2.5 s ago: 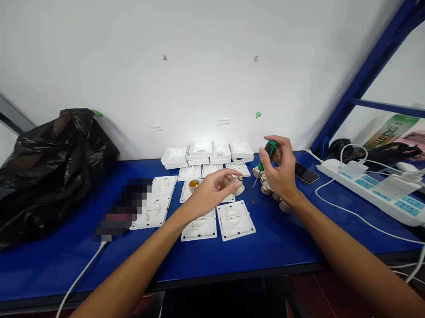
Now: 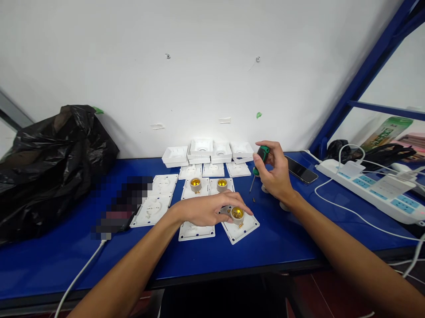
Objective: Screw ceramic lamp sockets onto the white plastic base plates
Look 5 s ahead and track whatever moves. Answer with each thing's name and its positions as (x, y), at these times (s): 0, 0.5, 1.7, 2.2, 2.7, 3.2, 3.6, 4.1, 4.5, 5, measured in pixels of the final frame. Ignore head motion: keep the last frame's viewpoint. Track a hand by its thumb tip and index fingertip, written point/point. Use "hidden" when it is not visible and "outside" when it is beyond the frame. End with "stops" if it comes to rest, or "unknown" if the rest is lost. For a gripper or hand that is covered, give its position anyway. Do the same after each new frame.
small dark screw: (254, 200) (254, 200) (254, 200) (241, 191) (239, 190) (239, 187) (238, 185) stops
left hand: (239, 222)/(260, 218) (240, 230)/(255, 220) (250, 226)/(246, 208) (246, 197)/(243, 193) (245, 194)/(240, 195) (244, 192)/(239, 193) (243, 191)/(238, 192) (243, 190)/(236, 192) stops
right hand: (254, 157)/(255, 147) (253, 157)/(255, 148) (247, 162)/(246, 152) (266, 146)/(269, 139) (266, 146)/(270, 140) (267, 146)/(274, 139) stops

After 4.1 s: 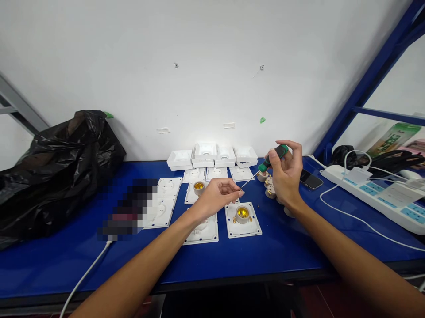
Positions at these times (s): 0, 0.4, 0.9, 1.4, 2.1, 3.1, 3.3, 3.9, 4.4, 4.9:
green and black screwdriver: (267, 163) (268, 163) (268, 163) (268, 170) (253, 182) (249, 185) (248, 184) (250, 183) (247, 183) (244, 181)
small dark screw: (240, 188) (240, 187) (240, 187) (246, 200) hidden hidden hidden hidden hidden hidden
left hand: (247, 195)/(240, 196) (247, 193)/(239, 194) (246, 192)/(239, 194) (247, 232)/(249, 207) (248, 229)/(247, 213) stops
right hand: (269, 152)/(277, 145) (272, 150)/(279, 145) (271, 150)/(280, 145) (271, 155)/(275, 148) (247, 176)/(250, 166) (242, 189)/(242, 167) (242, 187)/(240, 169) (241, 187)/(240, 166) (243, 185)/(240, 159) (242, 182)/(237, 162)

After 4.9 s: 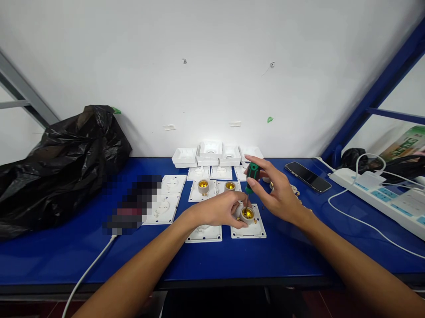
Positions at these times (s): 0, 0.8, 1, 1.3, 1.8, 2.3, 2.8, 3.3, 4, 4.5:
green and black screwdriver: (251, 181) (254, 184) (259, 183) (256, 184) (262, 182) (254, 180) (255, 181) stops
right hand: (249, 182)/(244, 161) (249, 185)/(245, 168) (250, 181)/(248, 169) (255, 180)/(246, 166) (250, 181)/(249, 166) (257, 177)/(254, 151) (259, 176)/(251, 157) (254, 180)/(258, 158) (257, 179)/(249, 163) (251, 183)/(255, 163)

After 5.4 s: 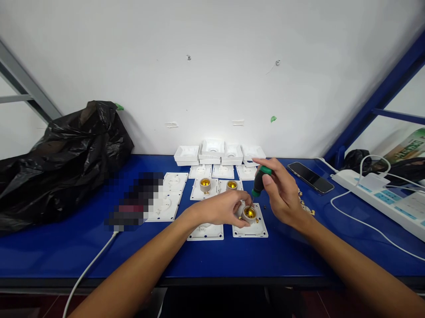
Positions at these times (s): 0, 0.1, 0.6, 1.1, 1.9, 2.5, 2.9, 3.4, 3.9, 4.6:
right hand: (262, 177)/(252, 162) (256, 180)/(255, 165) (255, 182)/(252, 168) (258, 180)/(252, 161) (254, 183)/(254, 167) (253, 179)/(251, 167) (252, 176)/(248, 166) (255, 182)/(253, 162) (252, 181)/(253, 161) (248, 177)/(264, 164)

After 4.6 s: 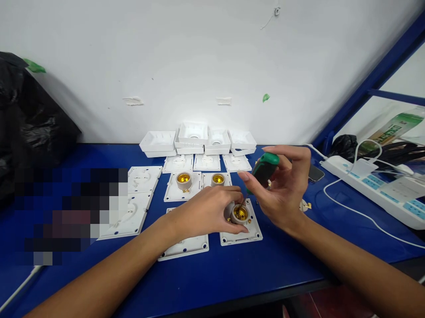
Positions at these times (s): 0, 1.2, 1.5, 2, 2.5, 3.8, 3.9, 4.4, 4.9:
green and black screwdriver: (259, 175) (258, 174) (254, 178) (253, 178) (254, 182) (260, 182) (254, 183) (257, 185) (253, 180)
right hand: (240, 173)/(263, 154) (245, 167)/(259, 149) (248, 177)/(260, 154) (241, 179)/(262, 157) (240, 184)/(259, 159) (248, 176)/(254, 164) (249, 180)/(246, 163) (252, 184)/(248, 156) (243, 183)/(243, 158)

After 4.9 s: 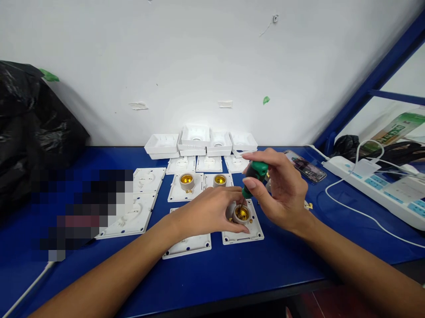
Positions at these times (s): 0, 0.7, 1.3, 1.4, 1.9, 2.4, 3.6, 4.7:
green and black screwdriver: (253, 180) (256, 177) (266, 166) (264, 166) (270, 164) (277, 154) (275, 156) (274, 167)
small dark screw: (259, 204) (259, 204) (259, 204) (259, 204) (253, 202) (246, 190) (242, 191) (237, 192)
left hand: (252, 234)/(243, 212) (243, 233)/(244, 214) (246, 230)/(245, 215) (246, 231)/(246, 214) (246, 196)/(248, 196) (252, 202)/(249, 194) (244, 196)/(241, 196) (239, 195)/(235, 195)
right hand: (243, 183)/(243, 159) (250, 173)/(249, 155) (261, 152)/(257, 146) (255, 156)/(252, 150) (276, 143)/(270, 137) (297, 131)/(289, 126) (293, 133)/(288, 127) (288, 158)/(296, 140)

